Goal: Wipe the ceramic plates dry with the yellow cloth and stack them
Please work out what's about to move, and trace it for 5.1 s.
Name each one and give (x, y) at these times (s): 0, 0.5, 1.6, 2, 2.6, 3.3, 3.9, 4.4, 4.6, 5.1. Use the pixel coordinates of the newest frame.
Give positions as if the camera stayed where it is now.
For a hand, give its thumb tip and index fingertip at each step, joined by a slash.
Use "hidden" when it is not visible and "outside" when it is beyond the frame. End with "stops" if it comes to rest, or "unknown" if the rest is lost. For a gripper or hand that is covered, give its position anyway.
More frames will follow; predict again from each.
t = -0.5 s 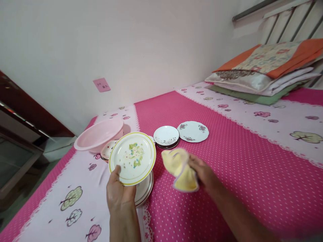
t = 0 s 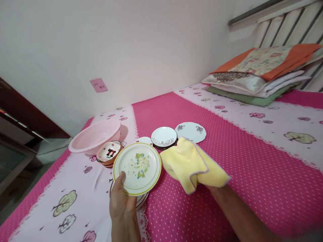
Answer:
yellow-rimmed floral plate: (137, 169) (138, 167) (122, 171) (124, 170) (120, 172) (121, 171) (122, 171) (121, 171) (122, 170) (127, 170)
yellow cloth: (195, 164) (210, 159) (191, 176) (189, 177) (192, 174) (191, 176) stops
left hand: (126, 171)/(126, 163) (127, 169)/(128, 161) (111, 174)/(112, 167) (113, 173)/(114, 166) (109, 176)/(109, 168) (109, 175)/(110, 167) (111, 174)/(112, 166) (112, 175)/(111, 167) (111, 175)/(111, 167) (115, 174)/(115, 166)

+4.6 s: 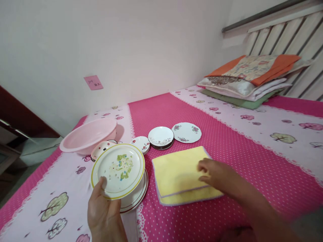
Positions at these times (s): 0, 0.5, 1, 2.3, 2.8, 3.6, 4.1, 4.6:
yellow-rimmed floral plate: (118, 171) (123, 170) (133, 171) (140, 176) (149, 174) (159, 170) (132, 168) (157, 167)
yellow cloth: (186, 175) (185, 175) (189, 176) (192, 167) (158, 183) (174, 161) (157, 175) (163, 179)
left hand: (107, 175)/(107, 167) (110, 175)/(111, 166) (116, 175)/(120, 166) (123, 179)/(128, 169) (135, 172)/(140, 163) (139, 168)/(146, 157) (111, 180)/(120, 165) (135, 173)/(136, 163)
right hand: (205, 177)/(202, 174) (195, 187)/(195, 190) (189, 160)/(191, 152) (206, 146)/(204, 146) (145, 182)/(138, 170) (160, 162)/(156, 146) (146, 182)/(139, 166) (139, 188)/(131, 168)

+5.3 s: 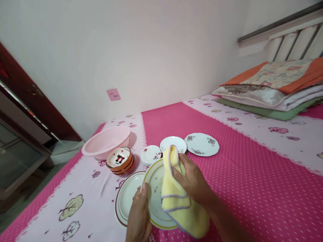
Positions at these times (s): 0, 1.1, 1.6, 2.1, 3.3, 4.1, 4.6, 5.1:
yellow-rimmed floral plate: (166, 193) (170, 183) (154, 182) (162, 184) (171, 183) (179, 193) (180, 195) (181, 198)
yellow cloth: (181, 194) (173, 197) (174, 204) (179, 192) (178, 198) (186, 209) (188, 206) (193, 205)
left hand: (149, 182)/(153, 174) (145, 184)/(151, 182) (130, 181)/(145, 170) (138, 180)/(152, 167) (154, 181)/(157, 171) (172, 188)/(170, 180) unknown
right hand: (171, 167)/(171, 158) (153, 191)/(150, 186) (162, 202)/(165, 200) (173, 165)/(173, 153) (162, 180)/(155, 178) (181, 163)/(176, 160) (187, 164)/(189, 160) (195, 152)/(196, 158)

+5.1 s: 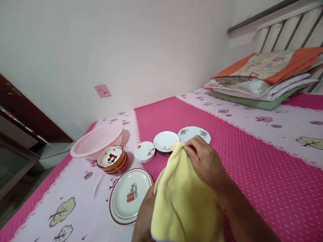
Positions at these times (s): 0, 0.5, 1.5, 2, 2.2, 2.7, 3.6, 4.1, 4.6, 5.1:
yellow-rimmed floral plate: (174, 192) (174, 201) (164, 200) (147, 183) (138, 179) (143, 175) (143, 182) (134, 171) (158, 204) (148, 193)
yellow cloth: (185, 198) (185, 208) (178, 200) (161, 192) (152, 192) (163, 187) (165, 192) (150, 197) (181, 198) (172, 196)
left hand: (167, 185)/(167, 176) (171, 192)/(172, 181) (147, 182)/(153, 175) (128, 183)/(131, 172) (120, 185)/(126, 171) (119, 185)/(124, 173) (127, 180)/(130, 173) (119, 183)/(124, 171) (138, 186)/(143, 179) (128, 180)/(133, 175)
right hand: (186, 146)/(187, 152) (166, 191)/(158, 164) (165, 176)/(161, 161) (158, 166)/(159, 154) (153, 168)/(151, 162) (160, 164)/(157, 158) (161, 170)/(154, 161) (148, 173)/(145, 165) (166, 185)/(160, 179) (161, 174)/(153, 164)

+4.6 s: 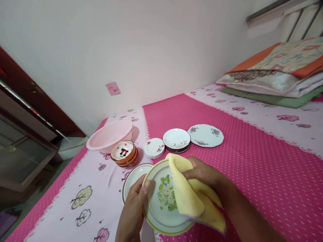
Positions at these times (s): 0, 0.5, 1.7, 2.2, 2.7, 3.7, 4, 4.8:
yellow-rimmed floral plate: (170, 196) (160, 186) (171, 171) hidden hidden (164, 178) (165, 180) (147, 165)
yellow cloth: (194, 193) (184, 190) (182, 171) (181, 176) (188, 175) (185, 178) (189, 183) (178, 190)
left hand: (151, 178)/(155, 173) (141, 172)/(144, 168) (159, 177)/(160, 170) unknown
right hand: (179, 179)/(171, 173) (173, 168)/(164, 159) (181, 156)/(176, 140) (164, 184)/(155, 178) (177, 155)/(175, 152) (175, 163)/(171, 147) (175, 154)/(174, 148) (168, 168)/(164, 168)

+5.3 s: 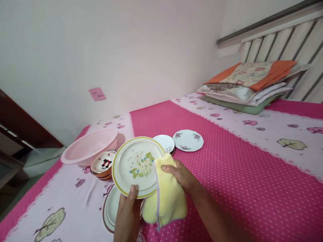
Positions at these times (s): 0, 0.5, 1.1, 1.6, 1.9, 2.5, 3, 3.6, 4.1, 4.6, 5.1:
yellow-rimmed floral plate: (139, 167) (183, 139) (194, 142) (190, 141) stops
yellow cloth: (166, 192) (192, 168) (195, 168) (193, 167) (194, 167) (193, 168) (192, 170) (191, 168) (193, 176) (195, 183) (189, 185)
brown-rimmed plate with red motif: (117, 207) (117, 207) (117, 207) (117, 207) (117, 207) (117, 207) (117, 207) (117, 207) (117, 207) (130, 206) (127, 208)
left hand: (136, 181)/(133, 170) (138, 179)/(141, 170) (138, 178)/(141, 172) (139, 179)/(143, 173) (144, 181)/(141, 177) (152, 191)/(144, 180) (151, 190)/(145, 180) (147, 189)/(144, 181) (91, 196)/(97, 192) (115, 210)/(105, 222) (103, 211)/(99, 219)
right hand: (161, 168)/(157, 167) (195, 147)/(193, 147) (202, 148)/(201, 151) (197, 148)/(202, 146) (198, 148)/(202, 143) (197, 149)/(199, 146) (194, 153)/(193, 146) (199, 139)/(190, 142) unknown

